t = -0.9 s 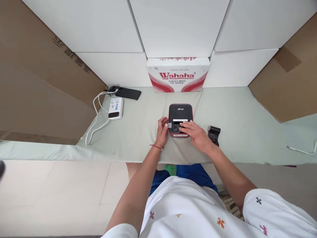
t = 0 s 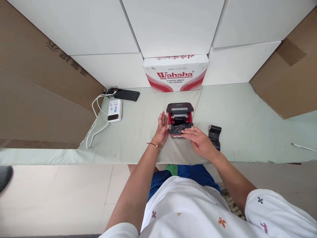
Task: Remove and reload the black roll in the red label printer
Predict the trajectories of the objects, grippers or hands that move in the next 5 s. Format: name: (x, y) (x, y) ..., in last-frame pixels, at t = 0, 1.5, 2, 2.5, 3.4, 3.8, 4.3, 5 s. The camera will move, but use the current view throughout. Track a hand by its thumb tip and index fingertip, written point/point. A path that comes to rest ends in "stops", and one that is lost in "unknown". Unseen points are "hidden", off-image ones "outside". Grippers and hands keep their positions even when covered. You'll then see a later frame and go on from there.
black roll with loose strip: (180, 121) (175, 119) (199, 139) (195, 144) stops
black roll with loose strip: (214, 136) (214, 136) (214, 136) (211, 144) (181, 126) (182, 125) hidden hidden
right hand: (192, 138)/(179, 137) (185, 120)/(182, 114) (209, 130)/(207, 125) (218, 136)/(215, 133) (185, 119)/(182, 116) (183, 105)/(180, 95) (189, 124)/(181, 123) (188, 132)/(176, 133)

